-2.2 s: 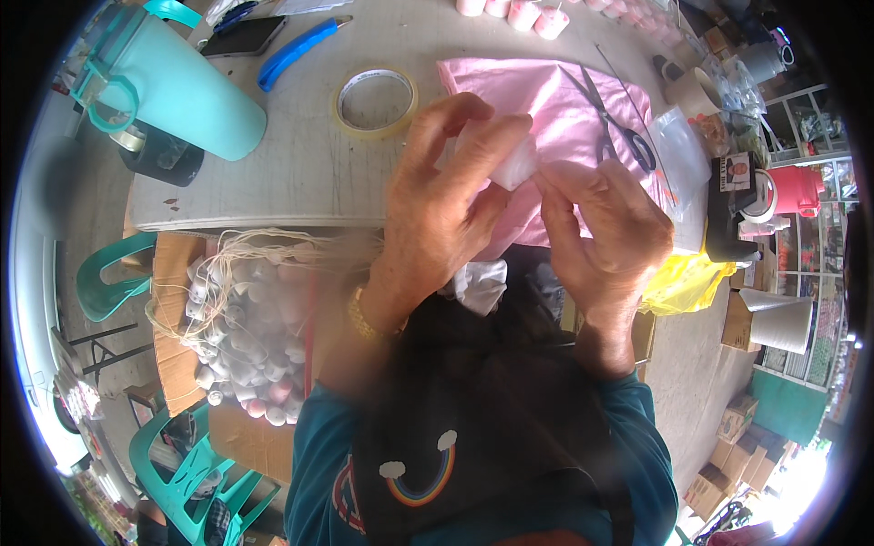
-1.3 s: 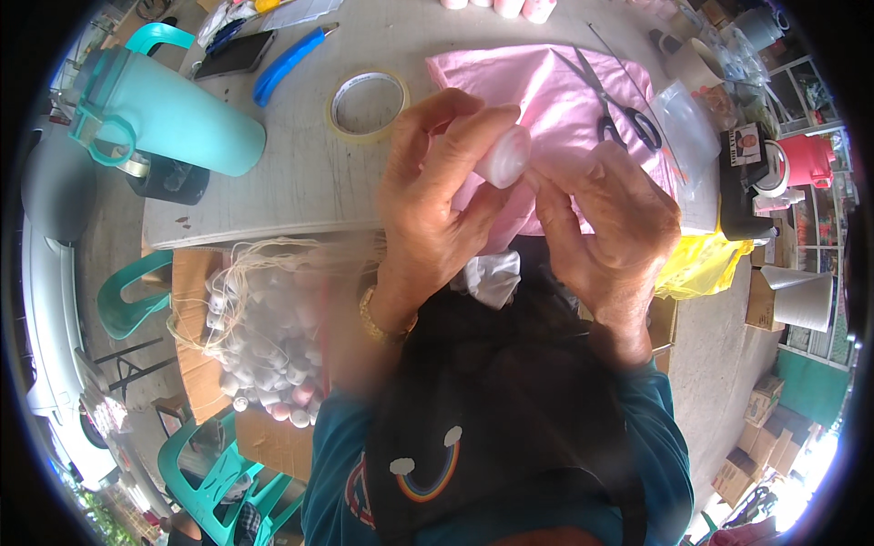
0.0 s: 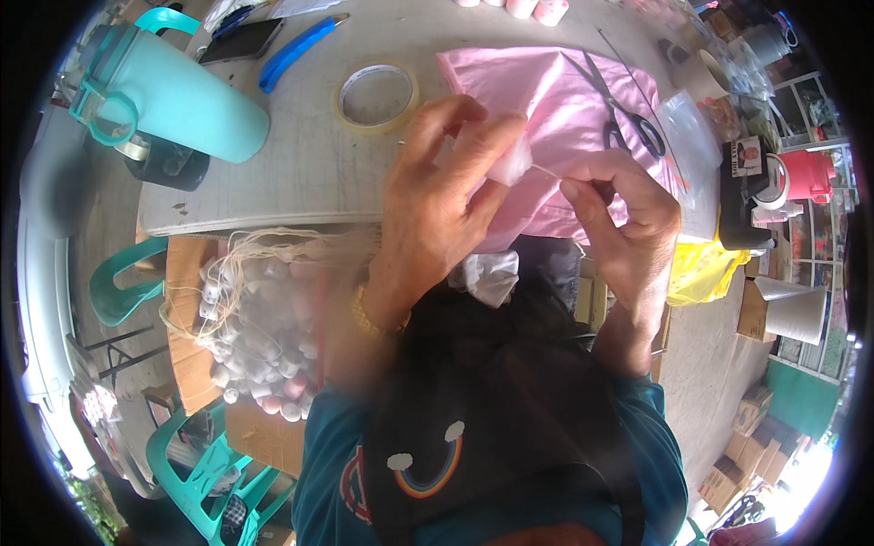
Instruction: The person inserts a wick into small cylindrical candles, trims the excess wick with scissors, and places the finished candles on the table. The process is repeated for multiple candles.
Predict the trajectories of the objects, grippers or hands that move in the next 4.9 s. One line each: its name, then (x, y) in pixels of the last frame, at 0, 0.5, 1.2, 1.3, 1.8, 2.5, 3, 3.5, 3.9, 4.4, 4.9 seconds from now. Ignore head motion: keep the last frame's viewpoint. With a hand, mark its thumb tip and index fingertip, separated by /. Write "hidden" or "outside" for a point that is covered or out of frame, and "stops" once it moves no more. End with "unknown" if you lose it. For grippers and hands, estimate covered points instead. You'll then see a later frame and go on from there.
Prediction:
small pink and white candle: (507, 158) (566, 152) (577, 131) (569, 135) (577, 154) (562, 149) (543, 184) (520, 192) (515, 184) (499, 185) (491, 194)
white wick string: (546, 172) (571, 250) hidden hidden hidden (565, 138) (575, 154) (566, 163) (564, 168) (548, 143) (539, 149)
left hand: (499, 173)/(519, 121) (529, 174)/(547, 75) (597, 156)/(593, 105) (600, 162)/(588, 100) (604, 194)/(595, 121) (587, 181)/(578, 108) (565, 180)/(559, 171) (552, 155)/(565, 147) (553, 172)/(551, 160) (539, 155)/(535, 148) (531, 167)/(530, 143)
right hand: (567, 181)/(570, 166) (580, 168)/(573, 133) (586, 162)/(585, 116) (589, 171)/(589, 124) (592, 175)/(584, 158) (590, 165)/(568, 149) (593, 137)/(606, 136) (565, 167)/(583, 165) (566, 157)/(577, 156) (553, 166)/(554, 149) (554, 148)/(551, 136)

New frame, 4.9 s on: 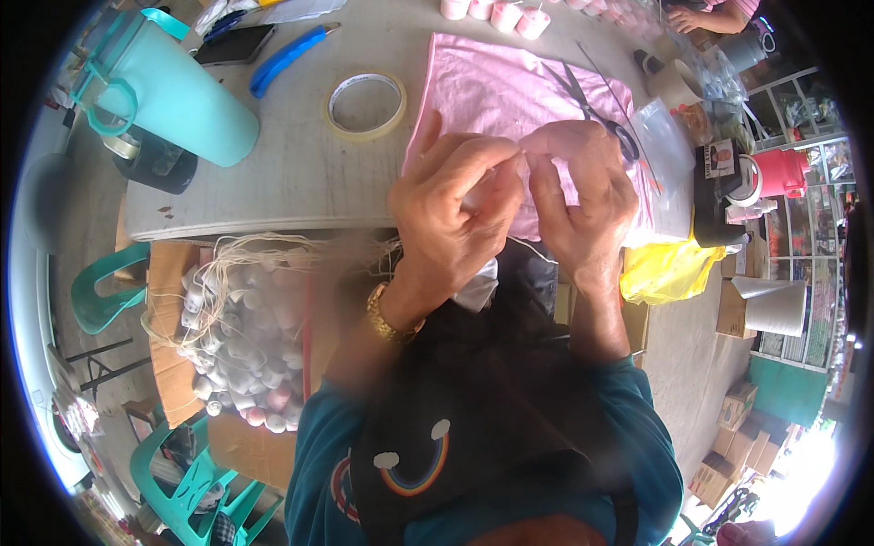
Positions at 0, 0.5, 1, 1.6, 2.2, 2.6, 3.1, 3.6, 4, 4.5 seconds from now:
small pink and white candle: (477, 195) (467, 185) (457, 174) hidden hidden hidden hidden (490, 159) (453, 123) (476, 123)
white wick string: (522, 153) (517, 144) (512, 138) (557, 144) (546, 167) (519, 168) (505, 162) (539, 162) (571, 164) hidden
left hand: (515, 170)/(514, 147) (497, 147)/(508, 133) (499, 152)/(501, 139) (511, 185)/(547, 153) (506, 184)/(510, 176) (486, 181)/(495, 178) (474, 168)/(484, 169) (550, 182)/(504, 81) (504, 125)/(490, 113) (537, 113)/(492, 107)
right hand: (535, 152)/(534, 140) (527, 142)/(526, 128) (520, 143)/(525, 130) (556, 160)/(561, 140) (569, 164)/(583, 159) (564, 168)/(581, 148) (543, 164)/(551, 152) (480, 198)/(469, 164) (638, 166)/(604, 125) (569, 147)/(528, 118)

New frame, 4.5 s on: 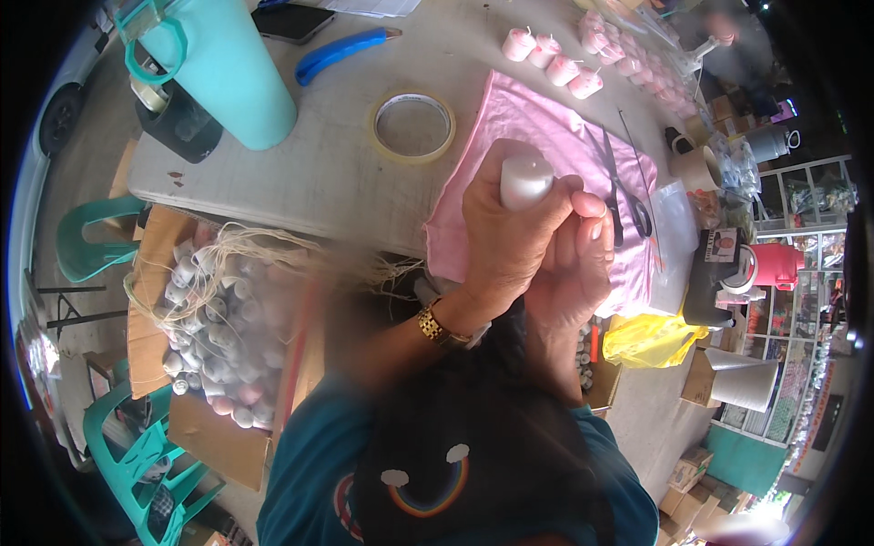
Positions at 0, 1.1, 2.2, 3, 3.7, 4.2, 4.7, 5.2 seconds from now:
small pink and white candle: (526, 182) (539, 352) (504, 374) (482, 420) (506, 403) (502, 390) (502, 221) (551, 214)
white wick string: hidden hidden hidden (524, 391) (567, 378) (565, 357) (573, 312) (551, 296)
black-handled scissors: (616, 184) (616, 184) (616, 184) (616, 184) (616, 184) (616, 184) (616, 181) (665, 209)
left hand: (584, 188)/(544, 170) (524, 343)/(579, 344) (495, 391)/(543, 389) (462, 434)/(501, 427) (521, 433)/(531, 406) (519, 428)/(527, 397) (534, 252)/(540, 186) (575, 238)/(563, 220)
right hand: (604, 226)/(575, 190) (633, 292)/(622, 277) (578, 335)/(566, 352) (534, 398)/(512, 409) (570, 387)/(544, 402) (578, 371)/(543, 381) (617, 202)/(628, 183) (649, 204)/(642, 204)

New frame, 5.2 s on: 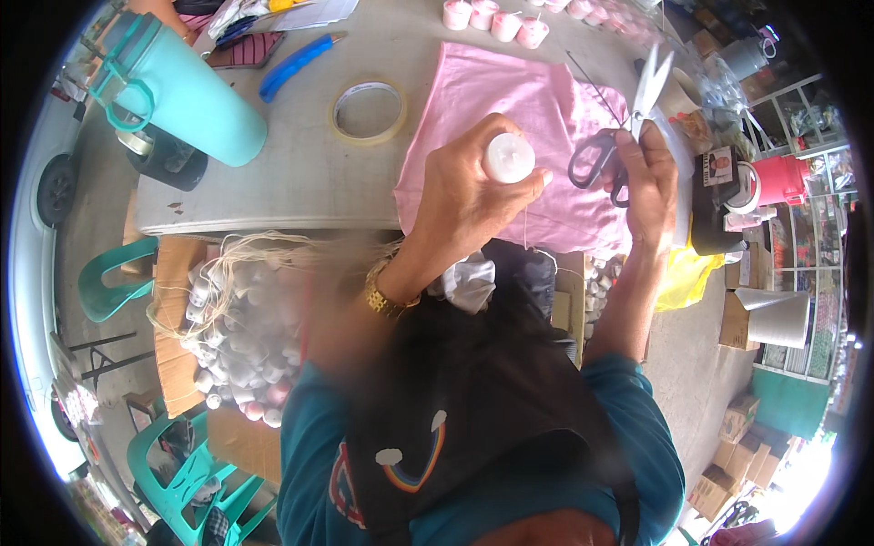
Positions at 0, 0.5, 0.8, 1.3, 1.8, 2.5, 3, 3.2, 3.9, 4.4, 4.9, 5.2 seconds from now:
small pink and white candle: (508, 158) (518, 162) (518, 163) (518, 158) (520, 148) (523, 134) (509, 146) (506, 150) (502, 150) (497, 149) stops
white wick string: (529, 239) (534, 251) (534, 251) (536, 252) (545, 223) (557, 181) (557, 126) (556, 127) (554, 126) (550, 125) stops
black-handled scissors: (632, 130) (648, 108) (663, 122) (662, 116) (533, 276) (578, 247) (570, 249) (562, 246) (557, 240) (564, 233) (555, 232) (557, 224)
left hand: (540, 177)/(521, 161) (536, 170)/(525, 154) (531, 174)/(523, 152) (551, 170)/(539, 145) (482, 125)/(474, 114) (508, 98)/(546, 114) (508, 101)/(562, 115) (507, 104)/(558, 120) (504, 105)/(556, 119) (501, 103)/(555, 116) (500, 108)/(553, 118) (506, 112)/(561, 120)
right hand: (617, 130)/(612, 133) (624, 93)/(623, 97) (639, 101)/(631, 95) (649, 109)/(633, 108) (544, 316)/(508, 275) (603, 299)/(559, 242) (576, 303)/(554, 243) (564, 295)/(549, 237) (556, 285)/(546, 232) (572, 279)/(551, 224) (557, 273)/(544, 225) (570, 263)/(547, 214)

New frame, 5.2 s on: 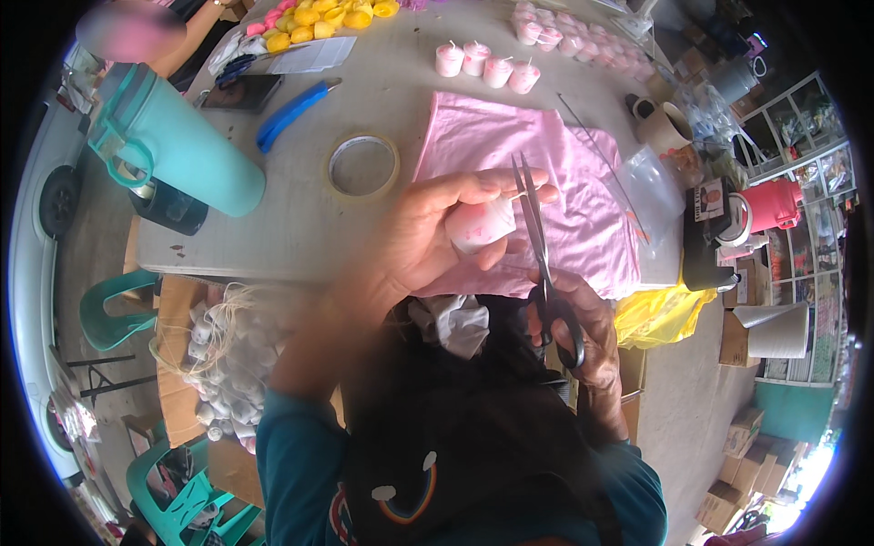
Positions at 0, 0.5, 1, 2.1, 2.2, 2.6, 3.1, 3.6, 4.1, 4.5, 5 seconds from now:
small pink and white candle: (479, 224) (451, 223) (464, 218) (423, 60) stops
white wick string: (533, 191) (528, 252) (512, 231) (549, 223) hidden hidden hidden hidden (440, 306) (450, 301) (448, 298)
black-handled scissors: (545, 280) (590, 210) (582, 188) stops
left hand: (492, 181)/(547, 182) (454, 180)/(506, 177) (468, 180)/(517, 180) (425, 85)/(422, 54) (374, 123)/(371, 109) (241, 314)/(231, 291) (379, 376)/(372, 361) (345, 390)/(339, 381) (290, 304)/(282, 290) (288, 300)/(274, 284) (294, 305)/(274, 290)
right hand: (555, 321)/(535, 269) (598, 224)/(600, 203) (522, 225)/(511, 208) (548, 214)/(534, 209) (551, 207)/(544, 191) (511, 229)/(502, 226) (411, 339)/(421, 339) (424, 352)/(424, 354) (459, 326)/(448, 312) (466, 312)/(456, 300) (462, 314)/(452, 299)

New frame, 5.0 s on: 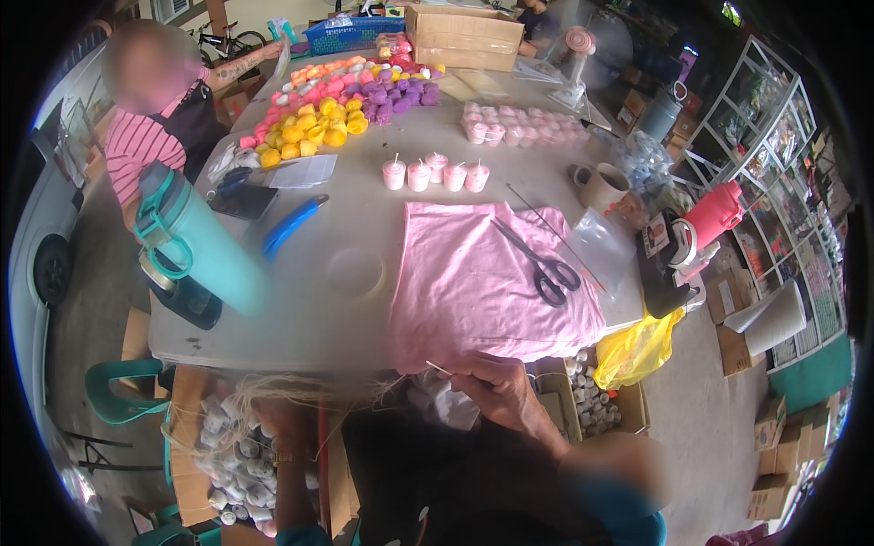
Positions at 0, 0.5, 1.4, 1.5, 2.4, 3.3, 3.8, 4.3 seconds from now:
white wick string: (440, 369) (443, 370) (469, 373) (472, 373) (496, 318) (490, 314) (497, 322) (507, 334)
small pink and white candle: hidden hidden hidden hidden (494, 329) (441, 336) (377, 328) (421, 328)
left hand: (298, 399)/(278, 386) (287, 400)/(267, 387) (332, 443)/(332, 441) (350, 379)/(359, 390) (409, 360)/(406, 346) (441, 345)/(447, 316) (338, 330)/(381, 314) (377, 316)/(427, 300)
right hand: (453, 380)/(443, 369) (457, 381)/(445, 369) (469, 373)/(473, 359) (462, 384)/(469, 353) (487, 336)/(499, 316) (500, 310)/(499, 314) (476, 343)/(471, 333) (484, 336)/(485, 328)

